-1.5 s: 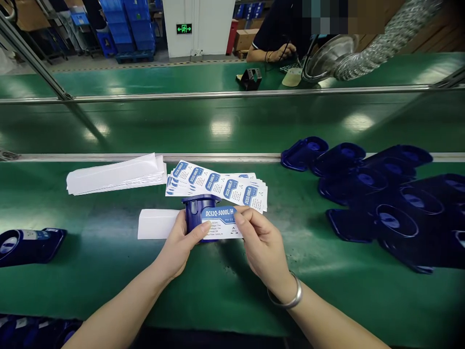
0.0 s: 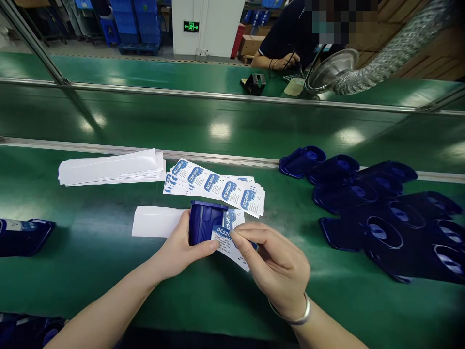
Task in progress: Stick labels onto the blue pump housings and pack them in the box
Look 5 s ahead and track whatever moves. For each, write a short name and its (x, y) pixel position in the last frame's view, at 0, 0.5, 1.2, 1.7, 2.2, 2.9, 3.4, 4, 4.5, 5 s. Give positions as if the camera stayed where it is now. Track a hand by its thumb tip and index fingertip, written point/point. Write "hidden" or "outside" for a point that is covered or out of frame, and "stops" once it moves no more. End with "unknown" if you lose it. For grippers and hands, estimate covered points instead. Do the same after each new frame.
blue pump housing: (206, 224) (207, 225) (206, 225) (205, 225) (206, 226) (203, 224) (189, 213) (201, 221) (203, 229) (206, 235)
blue and white label: (231, 245) (234, 239) (232, 237) (231, 237) (231, 238) (224, 235) (207, 216) (221, 227) (219, 238) (213, 247)
left hand: (219, 240)/(207, 213) (219, 243)/(210, 213) (218, 244)/(209, 212) (217, 243)/(208, 212) (217, 243)/(209, 211) (199, 217)/(203, 205) (185, 212)/(185, 196) (213, 236)/(203, 204) (212, 245)/(201, 209) (209, 256)/(202, 210)
right hand: (236, 238)/(235, 243) (234, 223)/(233, 227) (232, 223)/(231, 228) (231, 223)/(231, 229) (230, 221)/(230, 230) (228, 248)/(215, 224) (258, 241)/(246, 227) (237, 218)/(247, 236) (242, 222)/(249, 247) (232, 222)/(234, 236)

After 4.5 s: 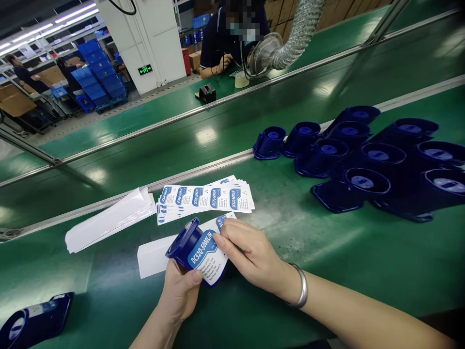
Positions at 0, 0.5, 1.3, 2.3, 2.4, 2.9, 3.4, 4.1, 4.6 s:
blue pump housing: (196, 253) (196, 259) (203, 255) (213, 244) (214, 245) (209, 248) (211, 248) (205, 264) (205, 272)
blue and white label: (208, 258) (206, 269) (196, 257) (207, 243) (208, 243) (203, 251) (206, 248) (200, 271) (201, 282)
left hand: (202, 268)/(193, 232) (199, 281)/(194, 234) (191, 238)/(223, 250) (226, 271)/(203, 232) (228, 274)/(204, 231) (189, 240)/(207, 231) (209, 257)/(209, 235) (189, 241)/(202, 239) (201, 248)/(206, 242)
right hand: (219, 236)/(234, 258) (212, 238)/(223, 250) (217, 227)/(199, 217) (225, 222)/(218, 215) (226, 222)/(218, 214) (221, 237)/(214, 218) (225, 230)/(218, 217) (224, 272)/(205, 237) (220, 277)/(200, 246)

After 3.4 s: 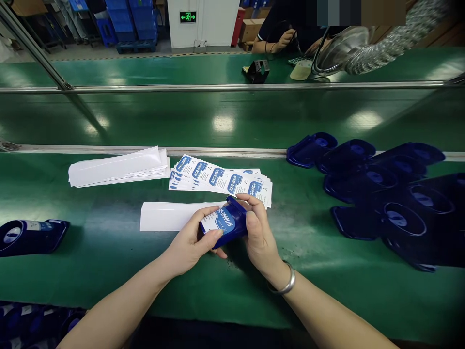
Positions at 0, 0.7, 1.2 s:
blue pump housing: (225, 223) (220, 236) (217, 242)
blue and white label: (219, 222) (213, 240) (211, 249)
left hand: (224, 230)/(223, 211) (206, 210)/(217, 213) (218, 220)/(220, 217)
right hand: (248, 212)/(238, 198) (244, 248)/(230, 211) (237, 251)/(223, 217)

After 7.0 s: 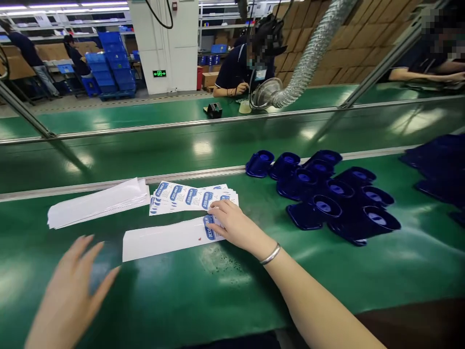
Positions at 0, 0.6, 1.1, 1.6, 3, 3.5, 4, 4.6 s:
blue pump housing: (315, 211) (315, 211) (315, 211) (315, 211) hidden hidden (195, 228) (186, 236)
blue and white label: (214, 228) (217, 235) (238, 195) (233, 182) hidden hidden (218, 224) (211, 227)
white label backing strip: (174, 237) (174, 240) (142, 202) (106, 216) stops
right hand: (210, 226)/(208, 215) (213, 223)/(216, 226) (253, 188)/(251, 193) (250, 179)/(246, 186) unknown

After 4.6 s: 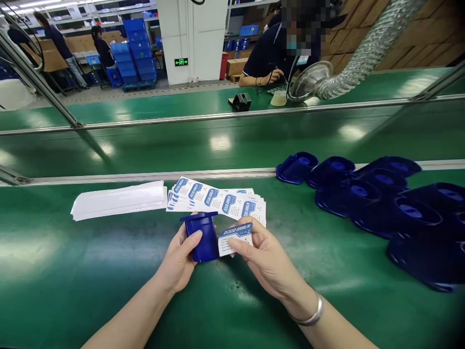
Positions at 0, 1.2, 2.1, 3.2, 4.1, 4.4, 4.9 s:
blue and white label: (235, 238) (230, 248) (231, 248) (231, 247) (230, 246) (230, 245) (223, 240)
left hand: (200, 229)/(197, 213) (208, 237)/(199, 214) (214, 244)/(203, 215) (217, 250)/(196, 213) (214, 244)/(200, 214) (214, 245)/(199, 213) (212, 236)/(204, 216)
right hand: (231, 240)/(236, 235) (222, 249)/(229, 246) (222, 247)/(230, 245) (223, 246)/(229, 241) (222, 248)/(229, 241) (222, 248)/(229, 241) (223, 240)/(228, 233)

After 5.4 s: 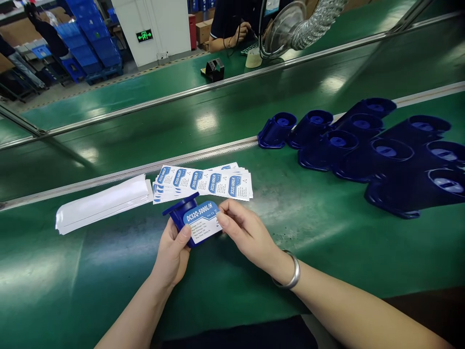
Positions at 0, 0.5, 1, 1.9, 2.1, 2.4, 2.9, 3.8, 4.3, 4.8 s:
blue pump housing: (186, 220) (192, 228) (193, 225) (210, 231) (211, 231) (209, 229) (207, 236) (206, 238) (203, 246) (202, 235)
blue and white label: (203, 222) (207, 234) (196, 231) (205, 233) (206, 233) (205, 232) (205, 242) (199, 242) (198, 257) (196, 240)
left hand: (188, 222)/(188, 208) (199, 237)/(194, 212) (181, 225)/(190, 208) (194, 219)/(219, 227) (197, 220)/(216, 223) (208, 231)/(207, 220) (193, 219)/(205, 217) (216, 249)/(206, 216) (200, 230)/(206, 221) (218, 242)/(205, 215)
right hand: (217, 215)/(223, 225) (218, 217)/(233, 237) (215, 210)/(216, 211) (219, 205)/(210, 198) (219, 207)/(214, 196) (218, 206)/(215, 194) (220, 227)/(212, 199) (223, 238)/(212, 203) (215, 253)/(205, 214) (217, 236)/(212, 203)

